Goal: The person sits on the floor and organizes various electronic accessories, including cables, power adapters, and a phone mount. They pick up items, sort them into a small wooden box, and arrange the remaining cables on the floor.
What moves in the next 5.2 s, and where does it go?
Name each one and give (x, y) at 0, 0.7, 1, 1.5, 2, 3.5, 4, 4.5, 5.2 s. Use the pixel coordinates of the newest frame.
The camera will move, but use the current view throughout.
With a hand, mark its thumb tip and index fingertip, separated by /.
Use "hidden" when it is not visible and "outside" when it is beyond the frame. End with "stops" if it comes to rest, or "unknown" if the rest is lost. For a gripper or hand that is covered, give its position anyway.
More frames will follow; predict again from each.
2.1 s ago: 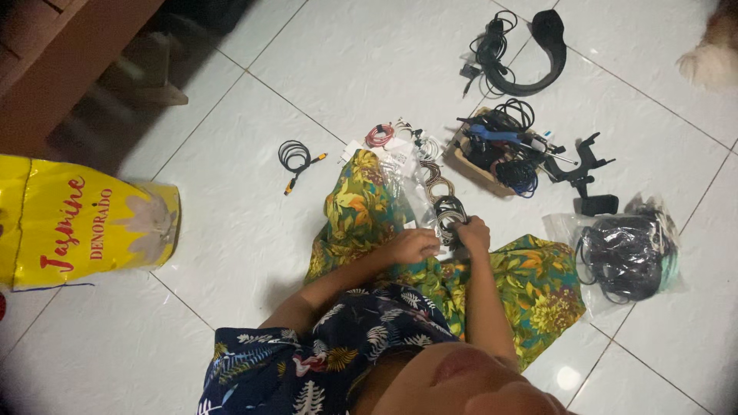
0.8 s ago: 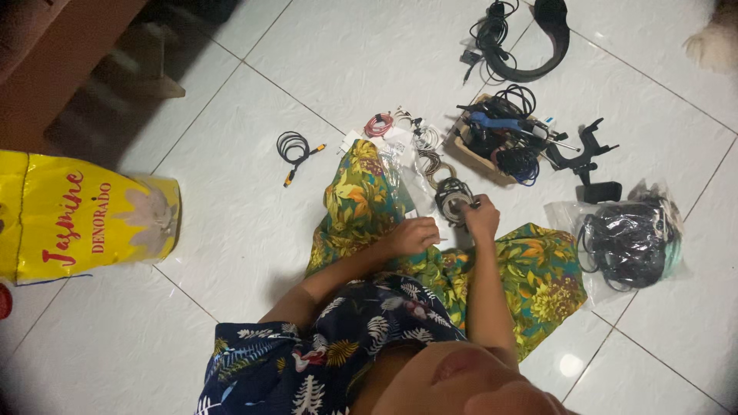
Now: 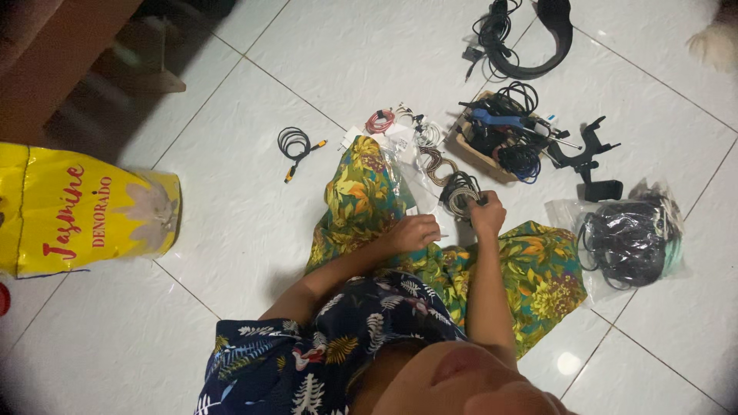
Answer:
bunch of black and grey coiled cables: (461, 196) (462, 195) (463, 194) (472, 189) (498, 193) hidden hidden hidden (436, 63)
clear plastic bag: (414, 191) (415, 191) (415, 190) (433, 196) (447, 196) (447, 196) (447, 196) (447, 196) (447, 179)
left hand: (438, 239)/(435, 234) (440, 239)/(436, 234) (440, 239)/(437, 234) (454, 253)/(453, 248) (405, 171)/(407, 165) (410, 146)/(405, 143) (403, 144)/(400, 143) (403, 147)/(401, 145) (399, 130)/(396, 131)
right hand: (468, 198)/(481, 196) (469, 198)/(481, 196) (470, 198)/(482, 195) (477, 193)/(489, 191) (505, 196)/(513, 194) unknown

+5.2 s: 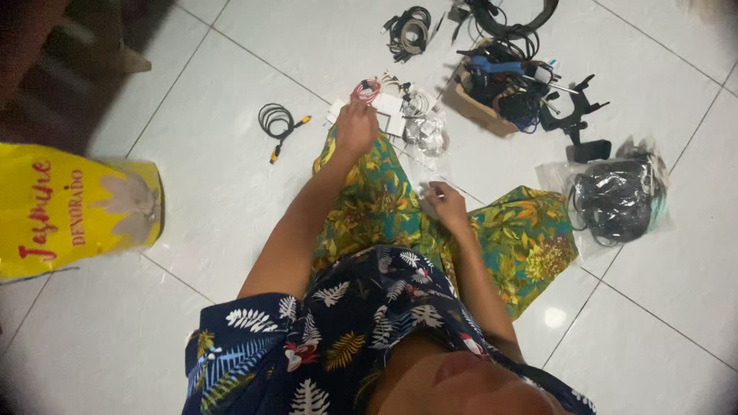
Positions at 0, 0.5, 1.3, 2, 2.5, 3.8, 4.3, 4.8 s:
clear plastic bag: (428, 167) (426, 195) (432, 180) (438, 173) (440, 191) stops
left hand: (372, 114)/(369, 115) (409, 176)/(403, 173) (429, 184)/(428, 187) (442, 189)/(444, 185) (406, 166)/(410, 157) unknown
right hand: (426, 191)/(432, 182) (416, 216)/(423, 209) (418, 199)/(420, 199) (434, 192)/(436, 191) (448, 179)/(455, 162) (444, 181)/(444, 173) unknown

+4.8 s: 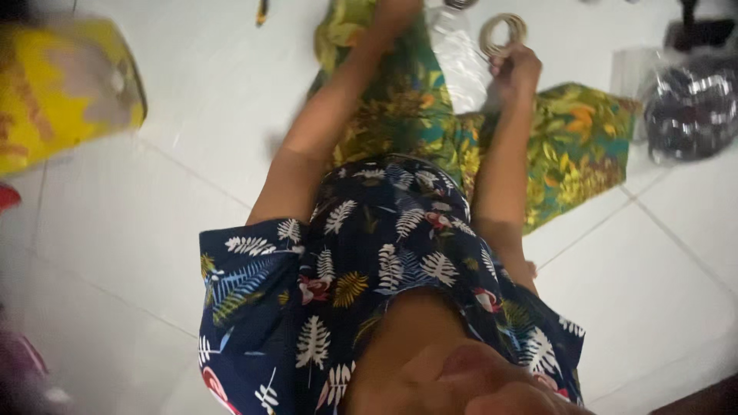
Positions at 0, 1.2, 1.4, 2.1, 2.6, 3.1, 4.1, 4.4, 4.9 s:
black cable with orange plugs: (262, 10) (476, 32) (485, 33) (479, 31) (479, 31) (481, 27) (489, 10) (493, 4) (495, 4)
beige coiled cable: (503, 35) (507, 32) outside stops
left hand: (422, 16)/(423, 3) (454, 11)/(458, 8) (472, 20)/(468, 16) (472, 29)/(463, 19) (473, 31)/(462, 38) (472, 38)/(457, 40) (489, 12)/(474, 19) stops
right hand: (513, 43)/(507, 38) (496, 55)/(504, 46) (485, 60)/(493, 50) (464, 63)/(491, 38) (458, 61)/(487, 44) (461, 60)/(487, 43) (472, 40)/(500, 2) (474, 40)/outside (477, 42)/(508, 2)

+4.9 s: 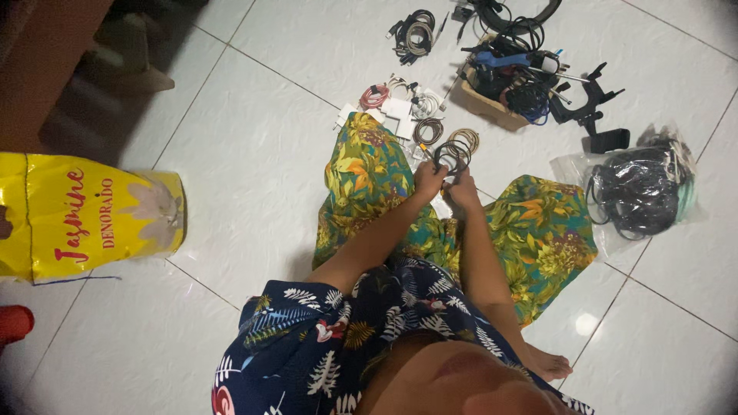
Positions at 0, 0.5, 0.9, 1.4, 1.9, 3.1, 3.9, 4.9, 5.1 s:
right hand: (444, 183)/(461, 158) (443, 183)/(461, 156) (444, 184)/(460, 158) (442, 181)/(459, 163) (446, 175)/(454, 164) (449, 190)/(451, 191) (452, 189)/(452, 190) stops

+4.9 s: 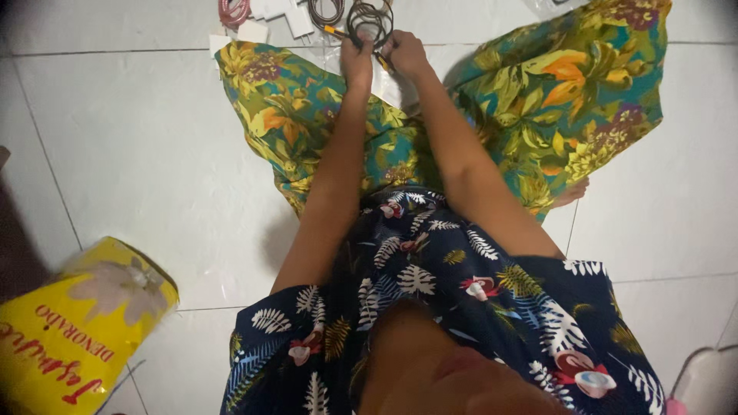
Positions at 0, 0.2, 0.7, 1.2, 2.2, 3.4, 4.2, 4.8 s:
black cable with orange plugs: (368, 25) (369, 24) (382, 15) (359, 5) (354, 5) (351, 13) stops
left hand: (371, 31)/(365, 28) (370, 30)/(364, 29) (374, 19)/(369, 24) (362, 1)/(357, 5) (357, 4)/(352, 2) (354, 9)/(349, 8) (351, 14)/(346, 7) (350, 15)/(347, 10)
right hand: (386, 47)/(390, 47) (384, 46)/(390, 44) (392, 41)/(394, 41) (371, 19)/(375, 19) (372, 24)/(374, 24) (365, 44)/(374, 39) (369, 37)/(372, 37) (369, 34)/(373, 24)

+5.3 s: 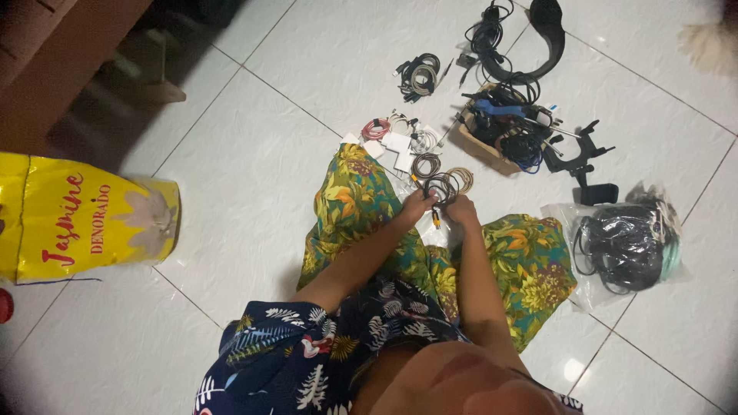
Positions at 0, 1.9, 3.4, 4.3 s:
black cable with orange plugs: (438, 189) (398, 150) (415, 177) (392, 161)
dark brown coiled cable: (426, 166) (426, 166) hidden (437, 181)
white coiled cable: (423, 139) (432, 159) (435, 177) (411, 174)
left hand: (440, 192)/(440, 189) (395, 144)/(400, 143) (418, 175)/(422, 173) (397, 169)/(402, 167)
right hand: (442, 210)/(446, 207) (445, 154)/(450, 161) (458, 168)/(454, 173) (444, 182)/(447, 175)

